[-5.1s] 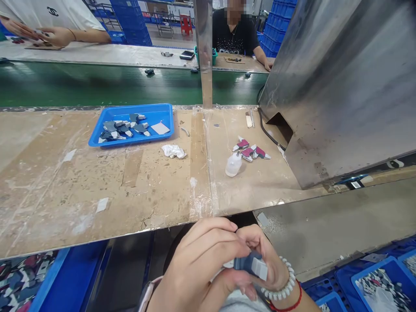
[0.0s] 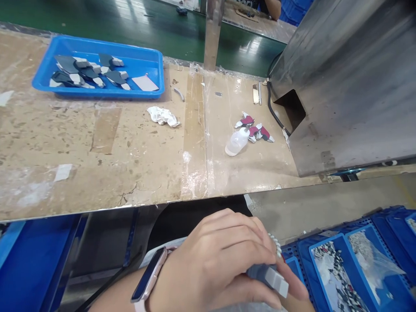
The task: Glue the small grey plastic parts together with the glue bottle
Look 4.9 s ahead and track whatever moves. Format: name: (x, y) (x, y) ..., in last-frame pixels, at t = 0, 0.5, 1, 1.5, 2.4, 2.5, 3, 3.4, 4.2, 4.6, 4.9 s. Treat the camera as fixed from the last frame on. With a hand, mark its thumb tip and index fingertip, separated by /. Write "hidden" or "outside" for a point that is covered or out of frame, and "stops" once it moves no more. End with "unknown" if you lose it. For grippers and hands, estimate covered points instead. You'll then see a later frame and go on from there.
clear plastic glue bottle: (237, 142) (237, 142) (237, 142) (231, 140) (246, 154) (246, 154) (246, 154) (246, 154) (246, 154) (242, 155) (242, 163)
grey and white plastic part: (268, 277) (180, 273) hidden hidden hidden hidden hidden hidden hidden hidden hidden
grey and maroon plastic part: (246, 121) (246, 121) (246, 121) (246, 121) (234, 203) (237, 208) (229, 211) (224, 216) (195, 178) (200, 173) (204, 167)
left hand: (284, 298)/(279, 267) (199, 309)/(201, 260) unknown

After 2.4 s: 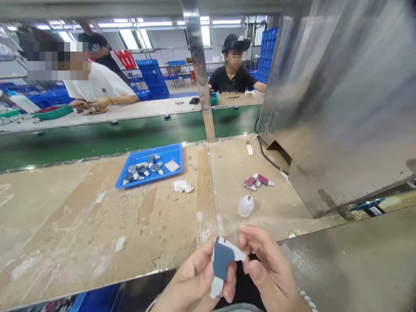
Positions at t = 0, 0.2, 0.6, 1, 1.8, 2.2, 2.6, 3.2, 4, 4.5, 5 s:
clear plastic glue bottle: (246, 206) (246, 206) (246, 206) (246, 206) (246, 206) (244, 208) (246, 215) (258, 215) (254, 224) (249, 222) (249, 225)
grey and maroon plastic part: (222, 260) (231, 265) (228, 269) (225, 274) (208, 237) (212, 231) (215, 225) (217, 222) (218, 226) stops
left hand: (211, 270)/(230, 262) (226, 263)/(243, 260) (225, 249)/(236, 284) (222, 253)/(236, 288) (211, 241)/(214, 232) (213, 238)/(213, 230) (213, 232)/(214, 229) (206, 239)/(220, 229) (213, 238)/(221, 237) stops
right hand: (251, 270)/(240, 237) (248, 259)/(239, 249) outside/(229, 249) (214, 307)/(221, 252) (227, 257)/(233, 238) (235, 218)/(241, 200) (239, 225)/(249, 208) (256, 223)/(259, 211) (251, 223)/(252, 221) (248, 224)/(247, 221) (246, 226)/(246, 222)

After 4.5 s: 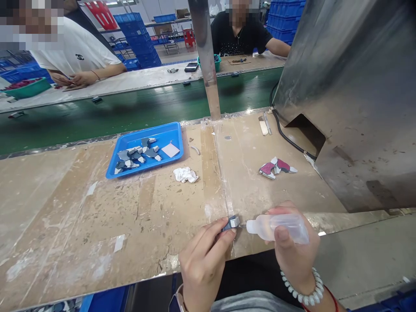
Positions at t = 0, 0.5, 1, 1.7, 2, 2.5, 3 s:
clear plastic glue bottle: (280, 228) (279, 232) (299, 227) (306, 228) (306, 231) (308, 236) (308, 239)
grey and maroon plastic part: (231, 224) (231, 223) (235, 231) (243, 233) (243, 230) stops
left hand: (226, 237)/(236, 237) (224, 235)/(236, 235) (227, 245)/(238, 249) (239, 237)/(243, 240) (238, 233)/(241, 239) (236, 229)/(238, 237) (236, 228)/(237, 237)
right hand: (274, 227)/(269, 218) (271, 228)/(268, 220) (291, 215)/(284, 210) (288, 212)/(281, 211) (282, 214)/(278, 213) (275, 220)/(274, 216) (273, 223)/(271, 218)

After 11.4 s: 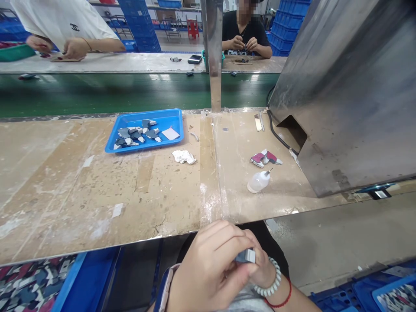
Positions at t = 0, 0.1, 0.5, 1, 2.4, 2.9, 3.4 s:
grey and maroon plastic part: (246, 257) (243, 248) (238, 238) (239, 241) (259, 285) (258, 274) (250, 257)
left hand: (256, 268)/(258, 253) (252, 259)/(255, 246) (248, 247)/(252, 239) (252, 251)/(254, 243) outside/(275, 276) (284, 306)/(269, 261) (273, 281)/(266, 254)

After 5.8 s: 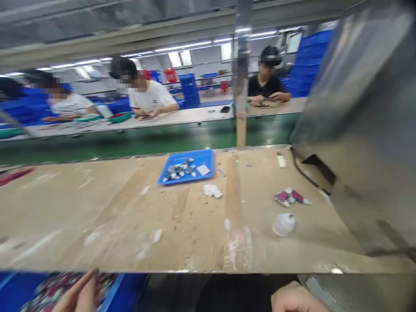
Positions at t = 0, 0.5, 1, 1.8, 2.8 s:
grey and maroon plastic part: (298, 197) (301, 194) (340, 287) (297, 308) (231, 233)

